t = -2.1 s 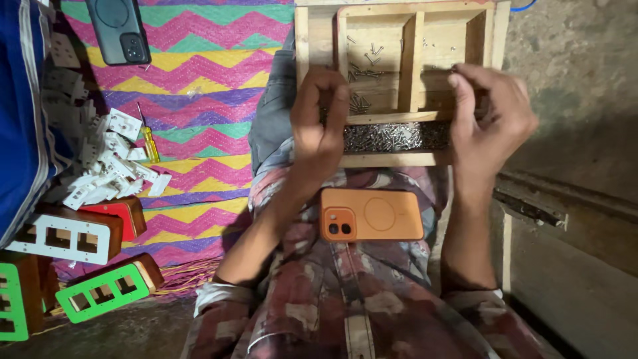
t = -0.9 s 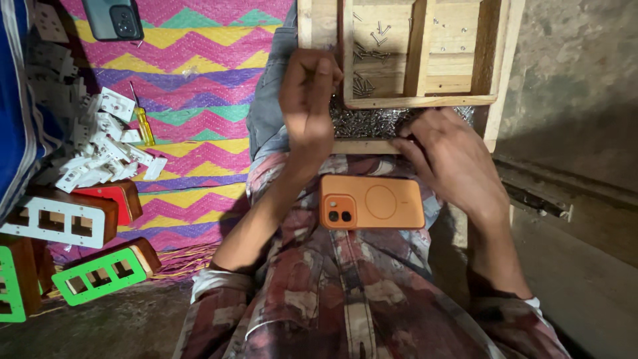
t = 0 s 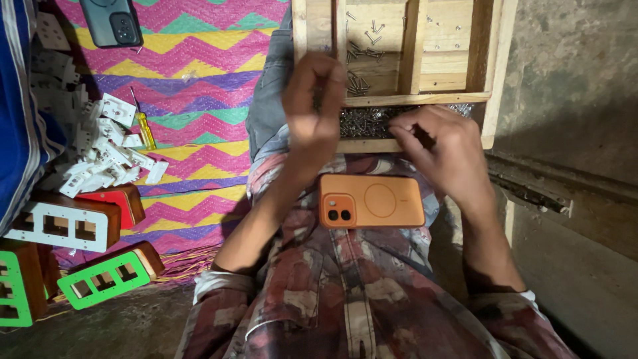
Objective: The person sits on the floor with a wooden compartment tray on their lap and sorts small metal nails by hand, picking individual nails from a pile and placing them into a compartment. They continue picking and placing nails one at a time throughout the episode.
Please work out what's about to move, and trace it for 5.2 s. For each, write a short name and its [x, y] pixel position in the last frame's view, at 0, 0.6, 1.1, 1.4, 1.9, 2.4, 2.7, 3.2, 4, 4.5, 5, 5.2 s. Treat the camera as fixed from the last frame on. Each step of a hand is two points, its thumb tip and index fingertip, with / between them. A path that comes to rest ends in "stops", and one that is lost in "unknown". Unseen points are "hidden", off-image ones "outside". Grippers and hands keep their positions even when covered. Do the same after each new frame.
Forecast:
small metal nail: [390, 130] [408, 93] [561, 114] outside outside outside outside outside outside outside outside outside
left hand: [337, 71]/[337, 79] [399, 97]/[406, 73] [560, 126]/[578, 107] outside outside outside outside outside outside outside outside outside
right hand: [395, 132]/[396, 124] [434, 78]/[428, 69] [561, 108]/[569, 103] outside outside outside outside outside outside outside outside outside

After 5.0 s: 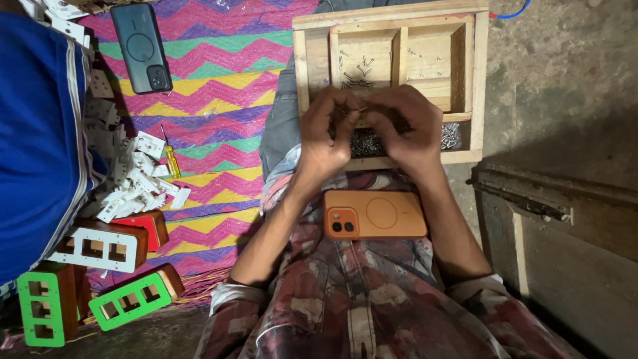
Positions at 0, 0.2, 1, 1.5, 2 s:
left hand: [355, 111]/[352, 108] [357, 114]/[353, 109] [350, 105]/[348, 120] [357, 109]/[357, 118] [356, 105]/[355, 125]
right hand: [372, 112]/[371, 99] [369, 114]/[370, 105] [363, 121]/[365, 109] [370, 119]/[372, 108] [412, 91]/[418, 85]

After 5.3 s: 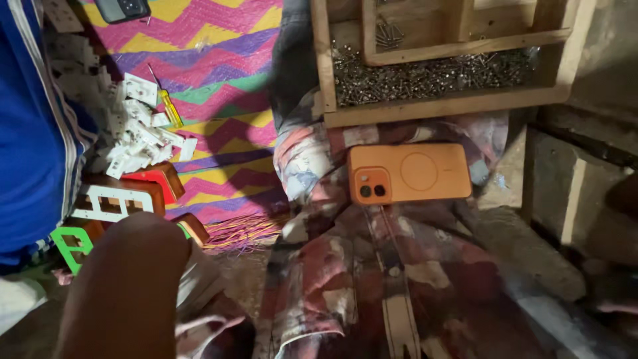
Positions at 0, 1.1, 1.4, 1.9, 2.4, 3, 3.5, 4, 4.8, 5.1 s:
small metal nail: hidden hidden hidden hidden hidden [416, 171] [458, 155] [438, 160] stops
right hand: [577, 177]/[583, 157] [367, 192]/[375, 169] [394, 182]/[388, 173] [415, 170]/[425, 163] [381, 206]/[385, 191] [418, 174]/[439, 172] [485, 132]/[470, 145] [456, 148]/[453, 153] [448, 159]/[446, 162] [453, 155]/[459, 152]

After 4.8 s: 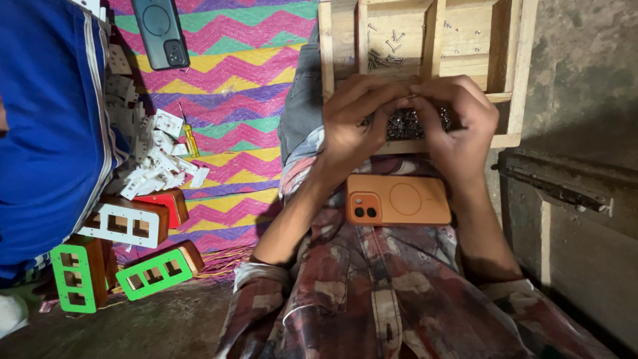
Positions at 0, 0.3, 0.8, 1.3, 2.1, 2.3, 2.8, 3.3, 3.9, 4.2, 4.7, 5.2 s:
small metal nail: [412, 96] [412, 96] [410, 97] [406, 108] [406, 111] [405, 99] hidden hidden hidden hidden hidden hidden
small metal nail: hidden hidden hidden hidden hidden hidden hidden hidden [398, 131] [412, 118] [431, 98] [423, 100]
left hand: [392, 98]/[401, 88] [395, 99]/[404, 87] [393, 97]/[402, 89] [399, 105]/[394, 103] [405, 105]/[396, 105] [400, 98]/[395, 98] [396, 79]/[381, 62] [355, 69]/[350, 67] [386, 86]/[375, 86] [404, 103]/[404, 89] [421, 105]/[422, 95] [411, 106]/[413, 96]
right hand: [422, 95]/[420, 95] [425, 95]/[429, 89] [417, 99]/[421, 96] [413, 111]/[420, 104] [408, 116]/[415, 107] [423, 103]/[423, 102] [489, 75]/[506, 57] [374, 163]/[385, 145] [404, 129]/[415, 120] [428, 113]/[430, 113] [441, 95]/[443, 101] [432, 97]/[429, 88]

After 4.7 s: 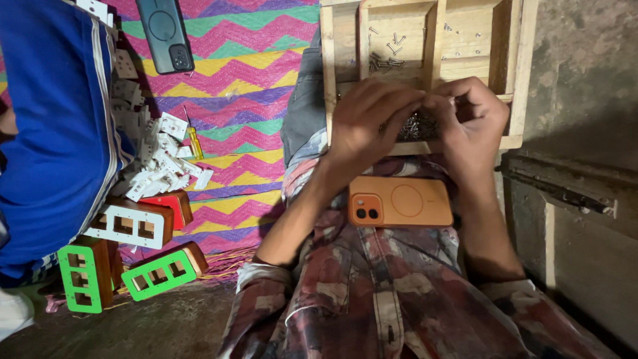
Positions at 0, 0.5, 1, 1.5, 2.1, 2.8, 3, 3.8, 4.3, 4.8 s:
left hand: [416, 103]/[417, 93] [406, 104]/[407, 95] [409, 105]/[409, 92] [412, 109]/[410, 96] [408, 110]/[408, 95] [412, 109]/[410, 94] [410, 106]/[409, 93] [404, 94]/[399, 77] [386, 85]/[377, 76] [378, 81]/[370, 76]
right hand: [437, 94]/[439, 101] [427, 96]/[424, 87] [428, 99]/[428, 94] [438, 98]/[442, 96] [437, 100]/[438, 92] [442, 105]/[438, 103] [439, 100]/[440, 91] [475, 81]/[476, 68] [402, 156]/[406, 133] [394, 152]/[408, 139]

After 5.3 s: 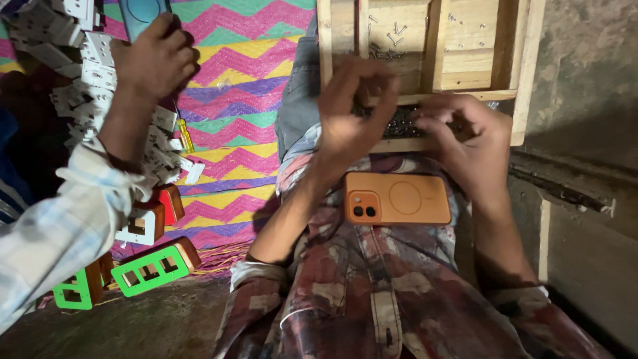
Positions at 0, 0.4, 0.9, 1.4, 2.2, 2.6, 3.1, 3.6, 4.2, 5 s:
small metal nail: [416, 119] [435, 102] [433, 99] [432, 88] [408, 90] [405, 94] [405, 98] [415, 97] [415, 75] hidden
left hand: [395, 82]/[388, 74] [419, 111]/[422, 89] [422, 111]/[423, 95] [420, 107]/[420, 85] [404, 96]/[396, 86] [401, 94]/[394, 92] [399, 105]/[391, 100] [406, 99]/[403, 97] [412, 85]/[406, 81] [385, 70]/[375, 71]
right hand: [423, 116]/[426, 106] [442, 101]/[445, 94] [437, 101]/[446, 107] [436, 91]/[445, 100] [412, 95]/[423, 89] [408, 98]/[416, 96] [406, 99]/[420, 101] [416, 101]/[427, 99] [463, 83]/[470, 75] [385, 164]/[401, 128]

